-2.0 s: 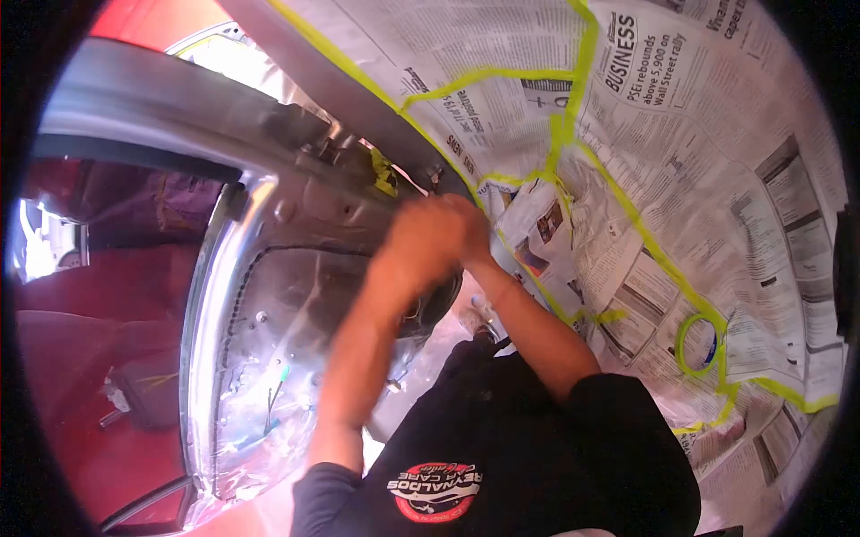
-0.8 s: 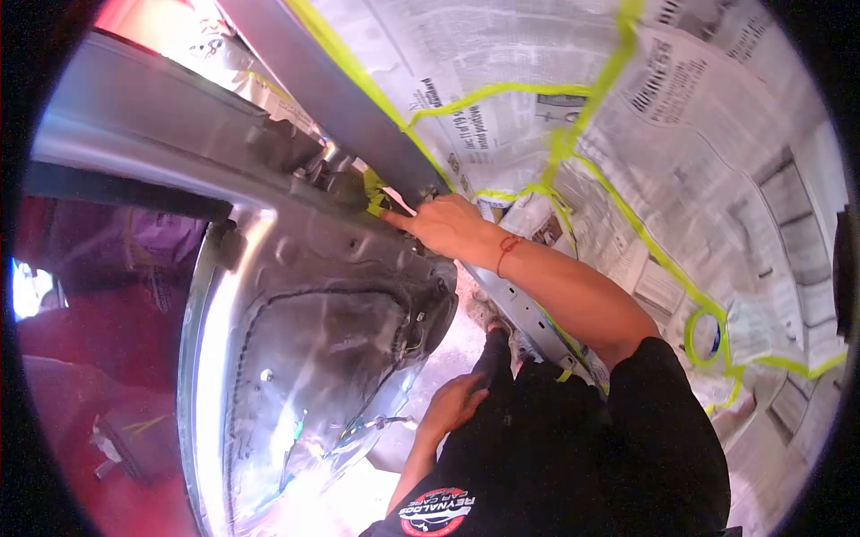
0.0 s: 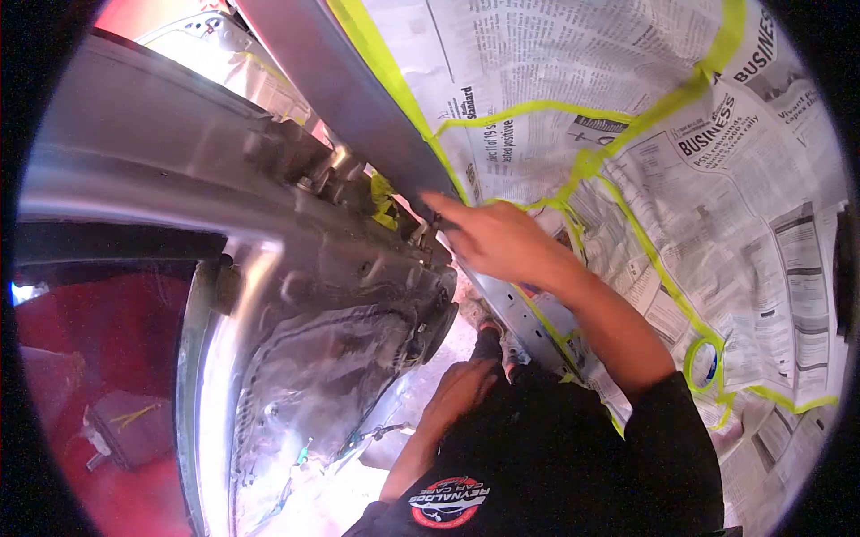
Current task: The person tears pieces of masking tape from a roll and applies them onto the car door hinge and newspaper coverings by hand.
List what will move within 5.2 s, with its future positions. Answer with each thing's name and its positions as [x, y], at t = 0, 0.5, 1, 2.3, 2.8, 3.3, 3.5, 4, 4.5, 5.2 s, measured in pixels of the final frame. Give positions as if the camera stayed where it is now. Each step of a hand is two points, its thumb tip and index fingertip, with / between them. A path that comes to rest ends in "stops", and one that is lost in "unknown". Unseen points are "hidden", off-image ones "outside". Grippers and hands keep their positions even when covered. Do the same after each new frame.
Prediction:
yellow-green masking tape roll: [704, 364] [702, 365] [672, 364] [711, 349] [706, 356] stops
short piece of yellow-green tape: hidden hidden hidden [542, 320] [468, 331] [394, 220] [389, 214] [384, 211] [382, 214] [401, 220]
left hand: [492, 379]/[493, 365] [554, 329]/[556, 318] [652, 374]/[664, 344] [514, 323]/[512, 317] [459, 337]/[452, 330] [360, 353]/[346, 345] [365, 341]/[358, 334] [375, 340]/[365, 333] [428, 295]/[438, 279] [377, 240]/[375, 233]
right hand: [458, 236]/[434, 195] [693, 397]/[707, 372] [667, 416]/[677, 398] [692, 354]/[714, 333] [481, 339]/[482, 313] [402, 222]/[405, 224] [396, 218]/[402, 217] [389, 212]/[394, 209] [392, 219]/[401, 214] [406, 235]/[410, 230]

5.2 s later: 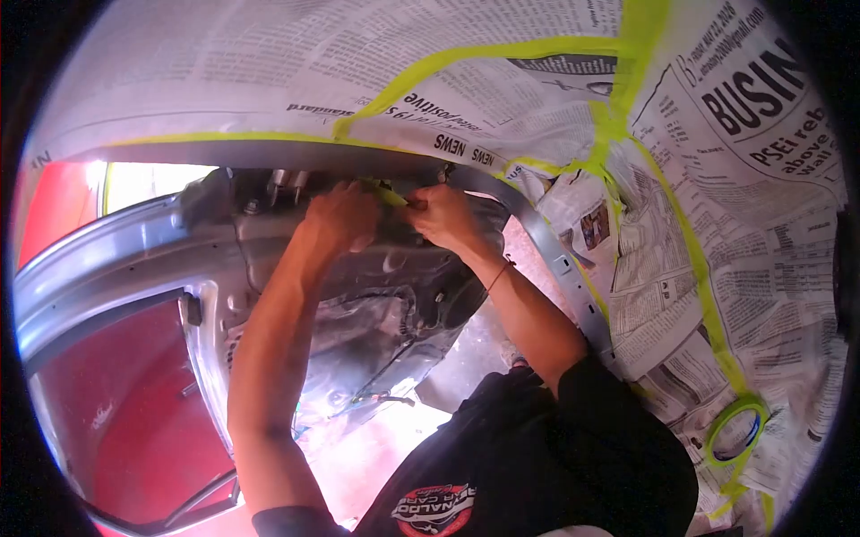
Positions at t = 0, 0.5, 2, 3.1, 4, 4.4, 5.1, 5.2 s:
yellow-green masking tape roll: [736, 431] [736, 431] [736, 431] [736, 431] [736, 431] [736, 421] [629, 444] [681, 463]
left hand: [357, 226]/[362, 217] [364, 217]/[365, 210] [368, 200]/[368, 198] [364, 204]/[359, 189] [501, 376]/[517, 355] [589, 453]/[620, 438] [611, 445]/[615, 435] [582, 467]/[586, 458]
right hand: [402, 211]/[412, 203] [414, 198]/[413, 199] [413, 225]/[395, 199] [401, 217]/[393, 196] [617, 497]/[638, 482] [694, 466]/[713, 457] [589, 509]/[619, 503] [624, 496]/[643, 491]

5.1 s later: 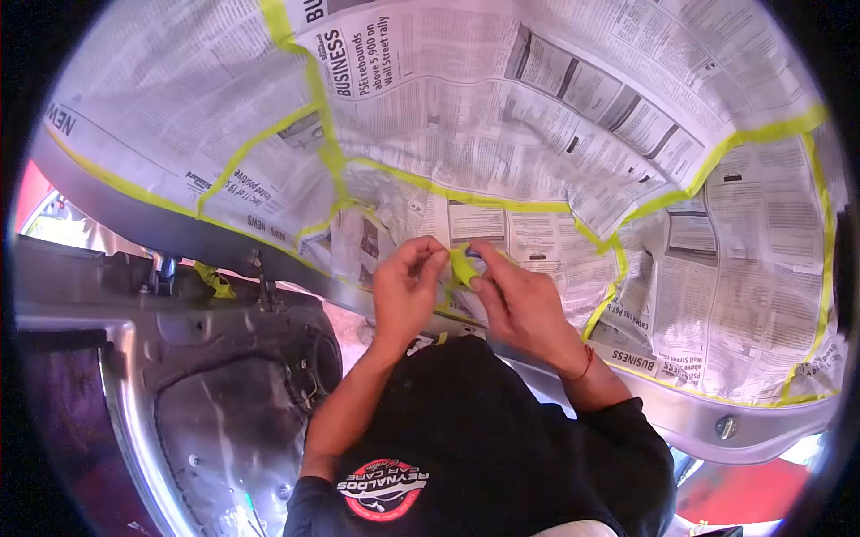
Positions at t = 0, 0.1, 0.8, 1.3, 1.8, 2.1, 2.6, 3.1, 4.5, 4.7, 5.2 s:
yellow-green masking tape roll: [468, 264] [516, 245] [552, 220] stops
short piece of yellow-green tape: hidden [464, 265] [362, 260] [262, 281] [230, 277] stops
left hand: [444, 255]/[440, 252] [437, 269]/[433, 264] [342, 266]/[338, 258] [251, 288]/[248, 281] [219, 283]/[216, 272] [213, 296]/[212, 295] [213, 292]/[212, 293] [219, 292]/[214, 291] [212, 285]/[209, 288] stops
right hand: [479, 285]/[477, 252] [490, 265]/[487, 243] [541, 229]/[553, 202] [272, 286]/[270, 282] [236, 276]/[236, 274] [236, 283]/[237, 283] [234, 283]/[236, 284] [241, 277]/[248, 276] [242, 297]/[230, 289] [241, 297]/[227, 291] [234, 279]/[237, 284]

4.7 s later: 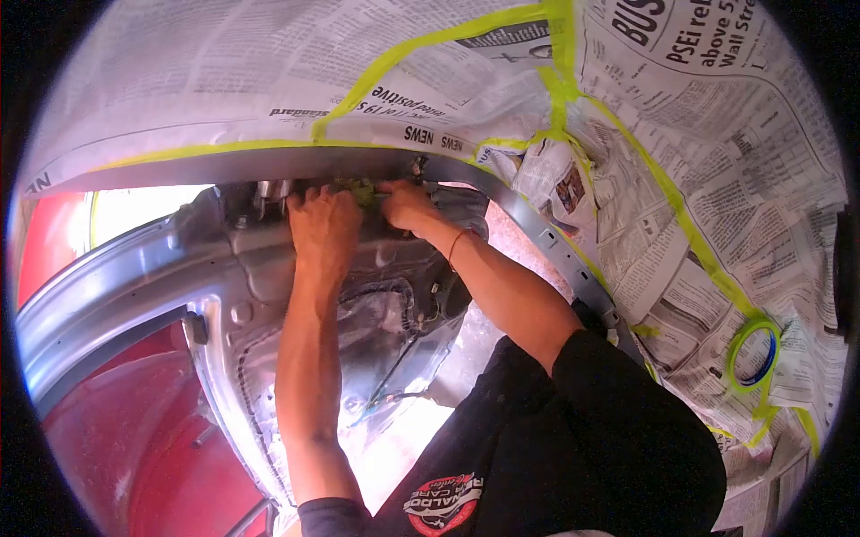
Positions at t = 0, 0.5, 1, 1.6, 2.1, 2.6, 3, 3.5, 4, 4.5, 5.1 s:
yellow-green masking tape roll: [752, 354] [752, 354] [752, 354] [752, 354] [752, 354] [752, 354] [752, 354] [752, 357] [704, 364] [741, 360] [757, 338]
short piece of yellow-green tape: hidden hidden hidden hidden hidden hidden hidden hidden hidden [662, 453] [395, 207]
left hand: [343, 207]/[340, 209] [338, 210]/[336, 209] [339, 205]/[338, 205] [341, 199]/[339, 196] [334, 200]/[333, 199] [336, 202]/[336, 199] [539, 366]/[579, 345] [601, 364]/[614, 348] [659, 443]/[691, 409] [629, 437]/[641, 442] [356, 216]/[366, 200]
right hand: [384, 205]/[370, 190] [377, 193]/[380, 195] [380, 198]/[384, 198] [374, 200]/[378, 198] [351, 191]/[371, 195] [363, 191]/[375, 194] [488, 283]/[487, 258] [732, 452]/[752, 441] [667, 468]/[676, 460] [676, 463]/[694, 455] [719, 360]/[760, 352]

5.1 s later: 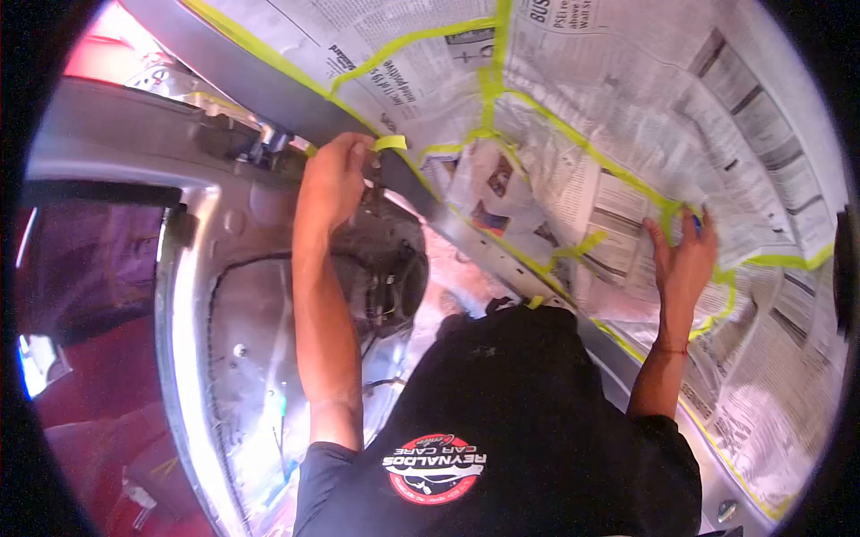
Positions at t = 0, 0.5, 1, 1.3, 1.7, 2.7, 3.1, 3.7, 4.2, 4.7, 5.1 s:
short piece of yellow-green tape: [390, 142] [348, 158] [337, 172] [335, 176] [332, 178] [336, 179] [341, 174] [337, 181] [332, 176] [321, 167] [321, 167]
left hand: [361, 144]/[364, 142] [333, 154]/[332, 154] [322, 180]/[317, 174] [325, 188]/[321, 176] [325, 183]/[324, 176] [320, 179]/[313, 179] [324, 175]/[315, 174] [324, 182]/[316, 177] [316, 175]/[309, 174] [288, 137]/[305, 101] [313, 250]/[319, 213]
right hand: [656, 219]/[682, 197] [361, 159]/[355, 158] [347, 171]/[347, 174] [352, 177]/[353, 174] [342, 186]/[338, 180] [345, 173]/[364, 166] [359, 184]/[350, 163] [354, 195]/[333, 172] [357, 200]/[338, 180] [359, 189]/[332, 167] [355, 187]/[325, 165]

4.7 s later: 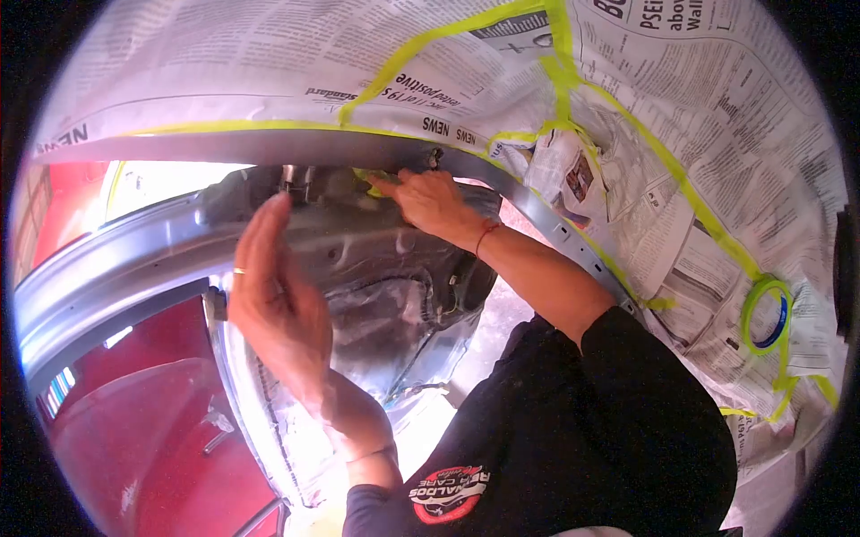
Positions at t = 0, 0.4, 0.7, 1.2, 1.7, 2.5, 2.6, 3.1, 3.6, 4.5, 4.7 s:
yellow-green masking tape roll: [767, 315] [767, 315] [767, 315] [767, 315] [767, 315] [765, 326] [758, 333] [607, 326] [605, 322] [635, 372] [732, 362]
short piece of yellow-green tape: hidden hidden hidden hidden hidden hidden hidden hidden hidden [586, 379] [573, 427]
left hand: [273, 246]/[277, 200] [338, 317]/[338, 286] [383, 337]/[387, 317] [475, 328]/[478, 306] [520, 323]/[529, 301] [550, 331]/[562, 310] [550, 334]/[565, 313] [563, 339]/[566, 319] [570, 327]/[572, 292] [555, 377]/[553, 378] [539, 407]/[537, 416]
right hand: [409, 201]/[377, 179] [404, 199]/[367, 178] [399, 199]/[363, 183] [670, 364]/[682, 338] [745, 394]/[765, 368] [735, 371]/[751, 354] [735, 376]/[751, 366] [587, 370]/[592, 350] [586, 365]/[592, 335] [615, 377]/[617, 373] [752, 357]/[747, 347]

